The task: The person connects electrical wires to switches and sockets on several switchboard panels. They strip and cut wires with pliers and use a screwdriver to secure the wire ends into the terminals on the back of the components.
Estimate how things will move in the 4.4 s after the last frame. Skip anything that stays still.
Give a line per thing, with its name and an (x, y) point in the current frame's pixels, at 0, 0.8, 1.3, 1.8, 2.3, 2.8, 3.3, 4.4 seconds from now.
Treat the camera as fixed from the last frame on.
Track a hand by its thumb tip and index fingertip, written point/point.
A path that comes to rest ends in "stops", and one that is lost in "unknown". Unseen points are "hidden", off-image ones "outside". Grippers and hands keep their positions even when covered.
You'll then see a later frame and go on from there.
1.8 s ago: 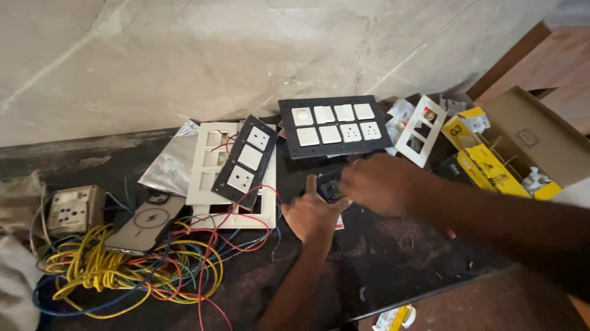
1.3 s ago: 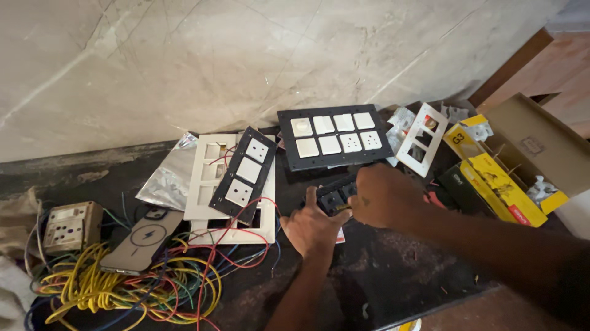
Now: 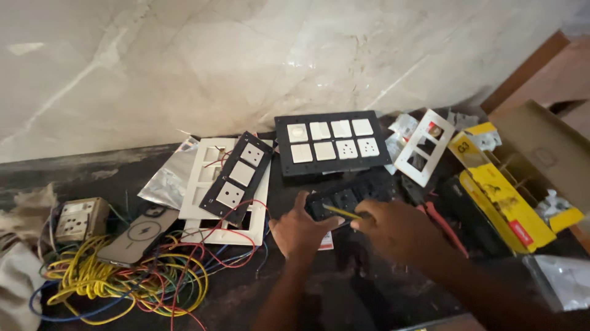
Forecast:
yellow screwdriver: (348, 215) (390, 194) (337, 169) (326, 167) (317, 172) (308, 176) hidden (318, 144)
small black socket panel: (350, 200) (345, 210) stops
left hand: (339, 223)/(309, 194) (322, 188)/(272, 172) (291, 163)/(288, 151) stops
right hand: (357, 223)/(363, 219) (393, 198)/(394, 192) (329, 171)/(332, 163) (319, 168)/(325, 167) (304, 152)/(313, 148) (310, 188)/(314, 185) (303, 158)/(311, 155) (313, 147)/(318, 144)

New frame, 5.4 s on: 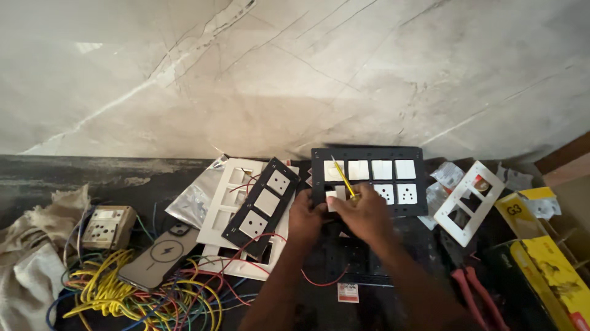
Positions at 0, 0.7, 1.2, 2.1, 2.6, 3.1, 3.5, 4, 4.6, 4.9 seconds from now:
yellow screwdriver: (347, 182) (433, 211) (432, 224) (468, 241) (501, 285) outside outside stops
red-handled pliers: (468, 280) (468, 280) (468, 280) (468, 280) (468, 280) (468, 280) (468, 280) (468, 280) (465, 279) (472, 304)
large black switchboard with eight white modules: (369, 182) (370, 180) (367, 184) (376, 187) stops
narrow white switch module: (331, 200) (421, 230) (414, 233) (426, 239) (422, 234) stops
red wire: (315, 284) (315, 284) (315, 284) (315, 284) (298, 250) (282, 274) (269, 278) (364, 303) (377, 314) (372, 309)
left hand: (325, 204)/(321, 192) (325, 202)/(324, 190) (323, 205)/(323, 194) (328, 220)/(313, 210) (352, 297)/(352, 286) (340, 317)/(342, 308) (343, 330)/(345, 320) (413, 265)/(405, 257) (406, 275)/(399, 270) (405, 270)/(395, 267)
right hand: (330, 204)/(350, 198) (420, 225)/(422, 234) (417, 228)/(417, 242) (424, 242)/(429, 242) (441, 268)/(435, 259) outside/(383, 315) (362, 314)/(363, 305) (374, 311)/(376, 294) (462, 299)/(488, 288) (495, 301)/(466, 294)

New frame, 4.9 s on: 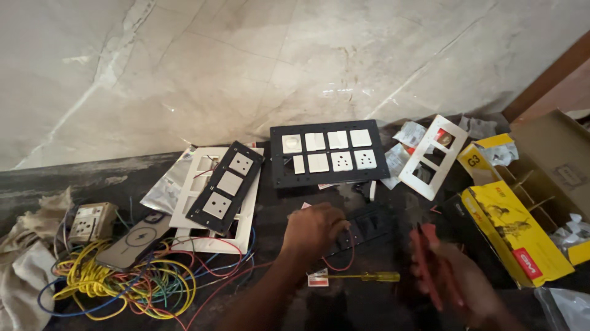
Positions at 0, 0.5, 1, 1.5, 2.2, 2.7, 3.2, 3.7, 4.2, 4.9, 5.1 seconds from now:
red-handled pliers: (427, 250) (354, 271) (352, 273) (352, 271) (378, 254) (376, 249) (379, 251) (410, 238) (396, 253) (375, 260) (380, 261)
red wire: (330, 267) (323, 262) (325, 264) (268, 270) (267, 268) (271, 276) (278, 257) (274, 273) (265, 292) (266, 282) (264, 279)
left hand: (347, 224)/(339, 223) (338, 218)/(328, 217) (333, 226)/(327, 226) (328, 234)/(328, 234) (331, 209)/(329, 210) (345, 224)/(343, 227) (375, 258)/(344, 241) (345, 220)/(329, 233) (355, 248)/(357, 252) (349, 240)/(343, 245) (366, 265)/(344, 257)
right hand: (433, 241)/(413, 240) (366, 307)/(340, 278) (349, 295)/(338, 282) (343, 292)/(342, 288) (374, 273)/(368, 279) (379, 270)/(383, 253) (377, 267)/(378, 255) (404, 244)/(391, 248) (392, 275)/(395, 293) (381, 276)/(388, 275) (382, 277)/(391, 276)

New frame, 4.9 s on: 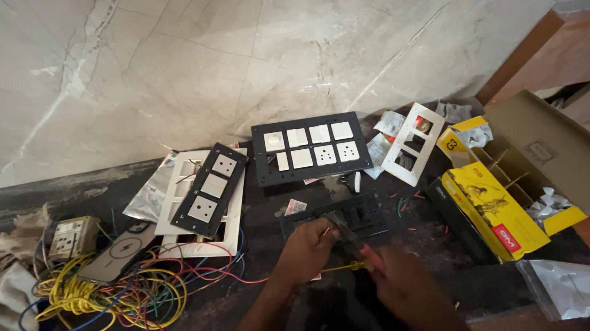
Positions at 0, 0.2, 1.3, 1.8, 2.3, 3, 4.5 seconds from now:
yellow screwdriver: (350, 267) (350, 267) (350, 267) (350, 267) (350, 267) (347, 225) (364, 244)
red-handled pliers: (363, 250) (368, 251) (343, 241) (382, 244) (385, 252) (408, 260) (408, 260)
red wire: (258, 280) (256, 278) (256, 266) (245, 276) (242, 283) (245, 286) (257, 296)
left hand: (336, 232)/(331, 237) (353, 255)/(331, 249) (314, 226)/(308, 233) (310, 226)/(297, 225) (298, 227)/(308, 230) (313, 232)/(321, 225) (330, 256)/(331, 253)
right hand: (370, 265)/(377, 264) (371, 266)/(380, 265) (340, 257)/(340, 262) (380, 258)/(383, 237) (380, 269)/(383, 238) (336, 246)/(338, 225) (348, 257)/(342, 259)

